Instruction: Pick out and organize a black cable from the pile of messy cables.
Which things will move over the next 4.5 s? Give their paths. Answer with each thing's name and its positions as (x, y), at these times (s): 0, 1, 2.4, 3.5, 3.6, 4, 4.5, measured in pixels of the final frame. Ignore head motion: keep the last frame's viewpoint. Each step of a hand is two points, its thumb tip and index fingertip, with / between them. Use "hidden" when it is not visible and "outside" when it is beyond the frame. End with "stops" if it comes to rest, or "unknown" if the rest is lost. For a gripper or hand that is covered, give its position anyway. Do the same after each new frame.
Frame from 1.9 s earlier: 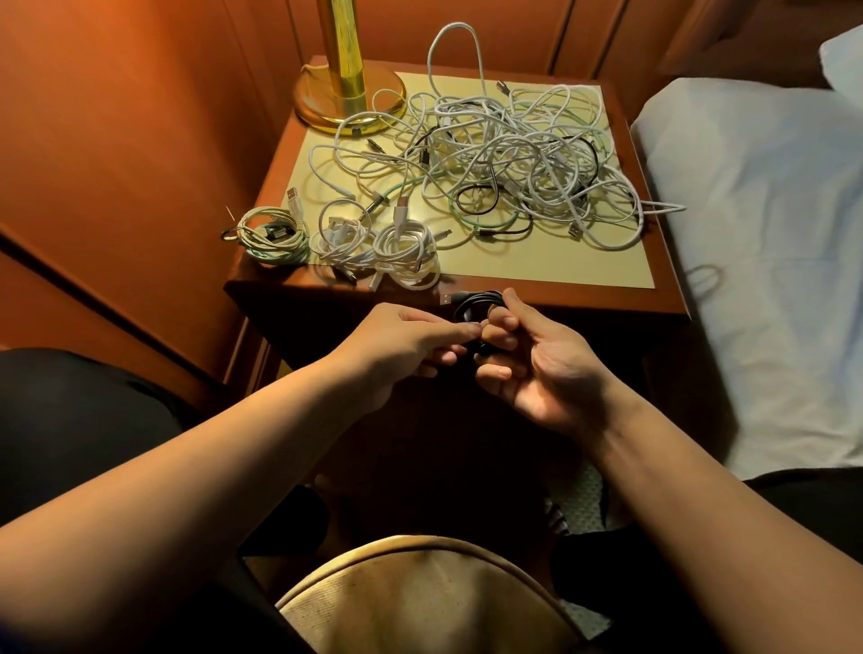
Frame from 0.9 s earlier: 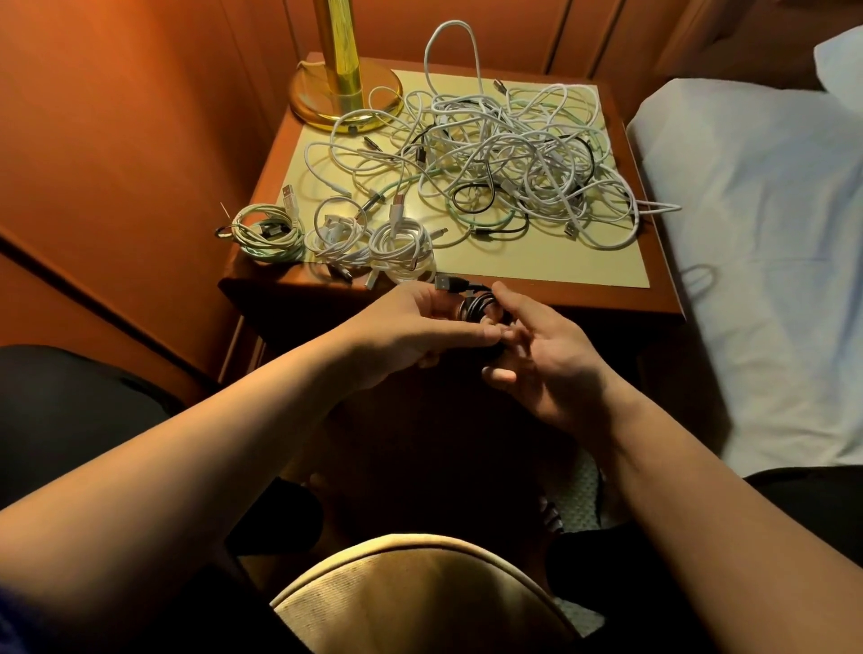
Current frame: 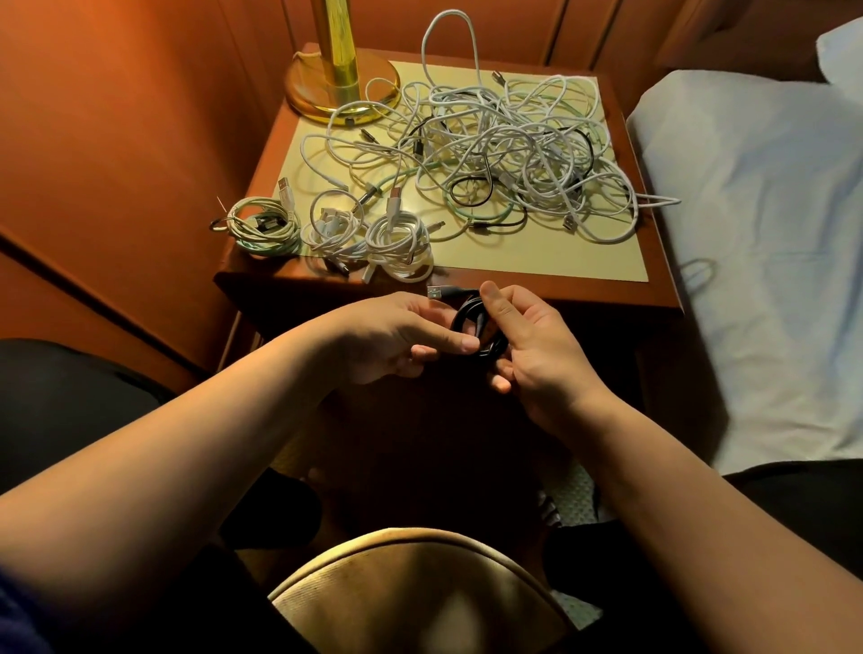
black USB cable: (476, 324) (483, 307) (461, 258) stops
black USB cable: (479, 201) (479, 201) (479, 201) (515, 151) (515, 146) (489, 31) (509, 19)
left hand: (474, 352)/(462, 345) (495, 326)/(490, 329) (420, 268)/(398, 233) (510, 101)/(494, 112) (507, 101)/(493, 112) outside (474, 66)/(472, 98)
right hand: (488, 284)/(478, 314) (494, 272)/(480, 299) (470, 261)/(490, 253) (510, 103)/(502, 109) (513, 90)/(508, 100) (506, 112)/(498, 139) (543, 17)/(504, 46)

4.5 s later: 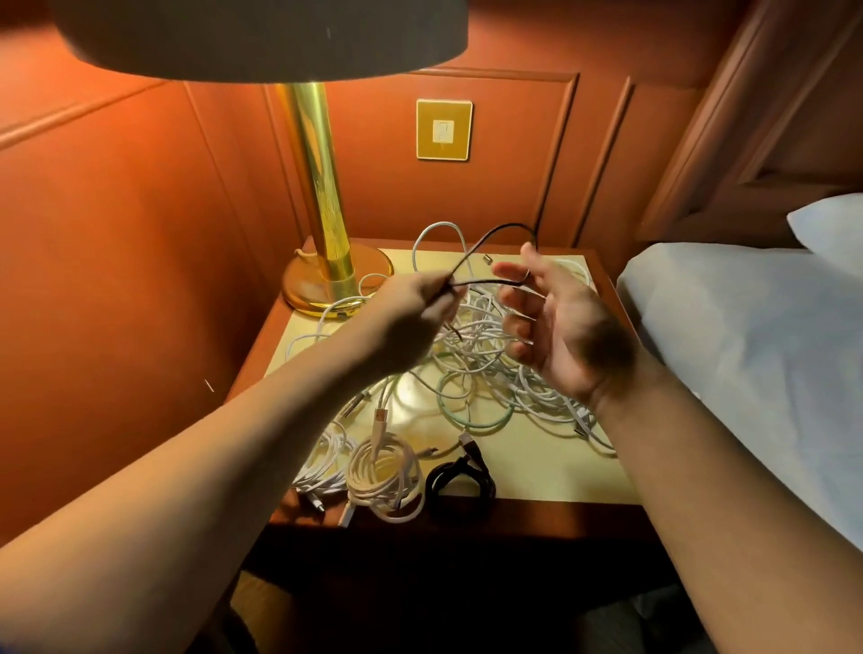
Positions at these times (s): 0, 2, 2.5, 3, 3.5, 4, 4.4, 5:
black USB cable: (492, 256) (445, 282) (501, 378) (612, 568) (509, 644) (400, 608) (454, 623) (407, 626)
right hand: (526, 252)/(490, 275) (502, 397)/(467, 380) unknown

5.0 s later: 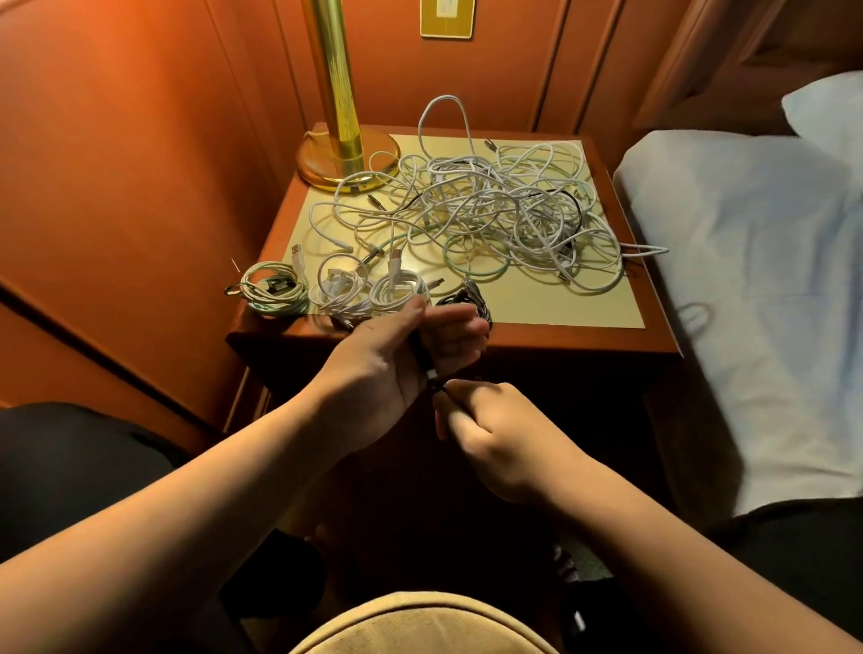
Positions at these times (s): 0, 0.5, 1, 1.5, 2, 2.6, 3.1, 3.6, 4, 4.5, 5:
black USB cable: (426, 364) (476, 355) (430, 367) (435, 348) (456, 366) (423, 308) (451, 303) (450, 336) (454, 347) (443, 353) (435, 360)
left hand: (428, 304)/(482, 324) (474, 340)/(455, 411) (428, 309)/(474, 318) (399, 286)/(378, 331) (459, 340)/(398, 378) (396, 272)/(374, 316) (413, 293)/(390, 325) (429, 309)/(408, 344) (436, 309)/(416, 360) (428, 296)/(403, 341) (425, 294)/(401, 338)
right hand: (437, 398)/(451, 431) (481, 338)/(473, 351) (445, 391)/(456, 421) (443, 374)/(427, 389) (449, 390)/(449, 405) (490, 376)/(501, 416) (480, 339)/(460, 341) (457, 367)/(439, 363) (450, 369)/(432, 379) (428, 423)/(438, 391) (434, 405)/(437, 382)

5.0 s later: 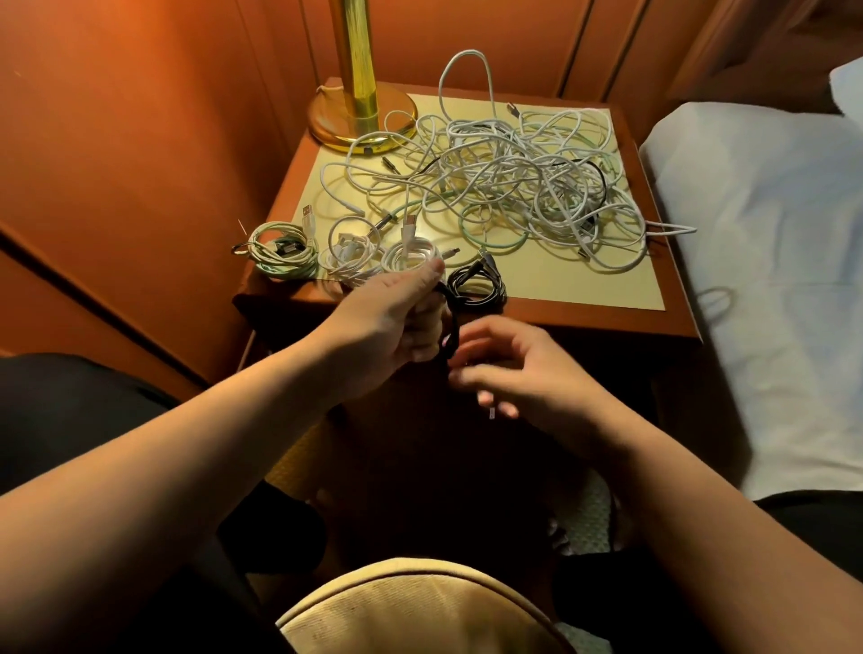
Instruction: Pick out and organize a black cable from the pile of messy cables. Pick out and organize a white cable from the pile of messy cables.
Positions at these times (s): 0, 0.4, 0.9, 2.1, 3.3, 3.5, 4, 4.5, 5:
black USB cable: (449, 330) (459, 336) (520, 313) (478, 340) (493, 288) (495, 267) (485, 276) stops
left hand: (442, 261)/(415, 305) (451, 294)/(466, 313) (469, 341)/(467, 373) (466, 334)/(484, 320) (484, 282)/(487, 255) (492, 248)/(487, 238) (484, 252)/(469, 241) (473, 180)/(454, 179) (499, 192)/(490, 192)
right hand: (446, 377)/(449, 354) (476, 318)/(479, 355) (542, 274)/(549, 302) (504, 304)/(498, 325) (510, 284)/(502, 285) (516, 253)/(505, 247) (502, 251)/(505, 251) (525, 216)/(529, 217) (521, 234)/(523, 234)

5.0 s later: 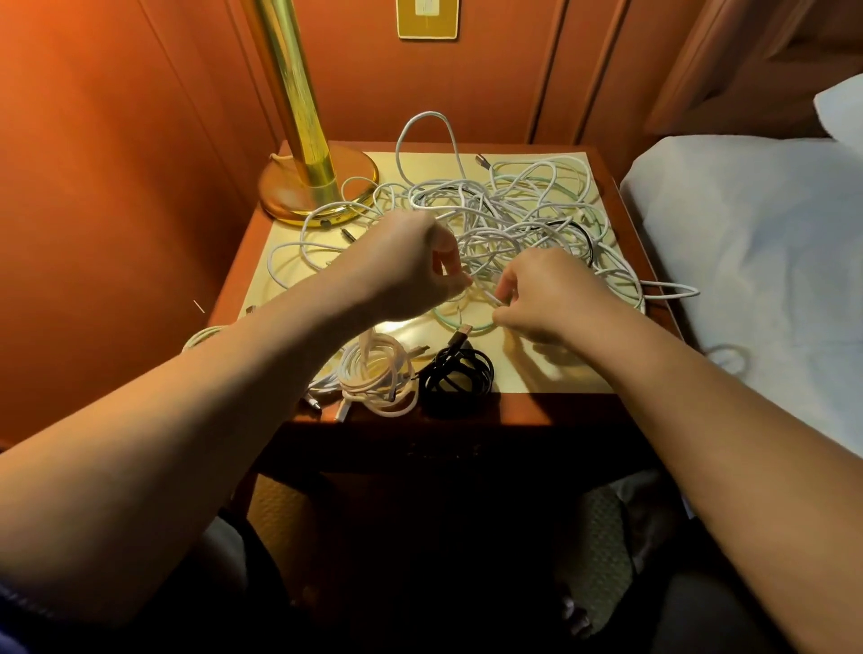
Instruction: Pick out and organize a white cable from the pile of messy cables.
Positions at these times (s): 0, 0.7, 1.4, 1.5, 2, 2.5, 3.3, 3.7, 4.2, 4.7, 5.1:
white cable: (485, 290) (501, 236) (481, 199) (471, 179) (482, 203) (431, 139) (425, 227) (427, 238) (353, 87) (355, 79) (350, 88)
left hand: (468, 277)/(458, 276) (486, 271)/(492, 229) (471, 207)/(456, 243) (463, 177)/(454, 230) (489, 222)/(490, 199) (441, 152)/(439, 166) (437, 222)/(432, 190) (423, 214)/(431, 207) (313, 84)/(327, 97) (363, 100)/(371, 105) (362, 103)/(363, 114)
right hand: (499, 312)/(502, 311) (528, 220)/(533, 244) (538, 166)/(493, 202) (543, 172)/(487, 221) (476, 223)/(462, 231) (445, 231)/(444, 221) (446, 221)/(441, 211) (442, 214)/(440, 207) (459, 221)/(470, 197) (406, 218)/(427, 185) (384, 219)/(384, 226)

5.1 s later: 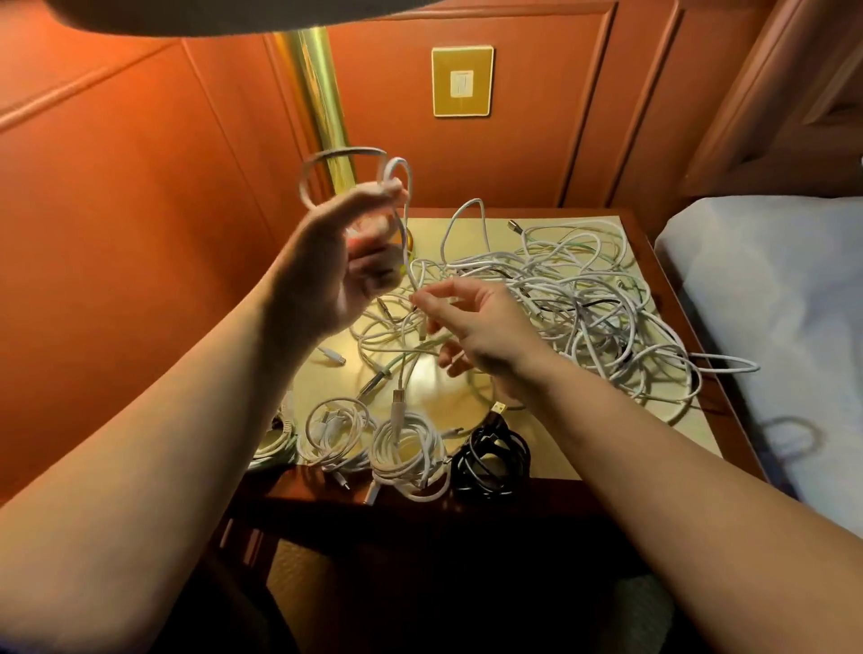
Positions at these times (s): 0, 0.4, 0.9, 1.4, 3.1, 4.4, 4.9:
white cable: (391, 182) (436, 248) (340, 171) (326, 168) (388, 240) hidden outside
left hand: (402, 198)/(403, 208) (434, 243)/(426, 259) (360, 175)/(373, 193) (346, 172)/(364, 188) (451, 270)/(449, 255) unknown
right hand: (420, 298)/(419, 302) (432, 275)/(423, 266) (426, 298)/(426, 298) (407, 286)/(413, 258) (437, 258)/(437, 256) (455, 389)/(387, 362) (564, 640)/(532, 618)

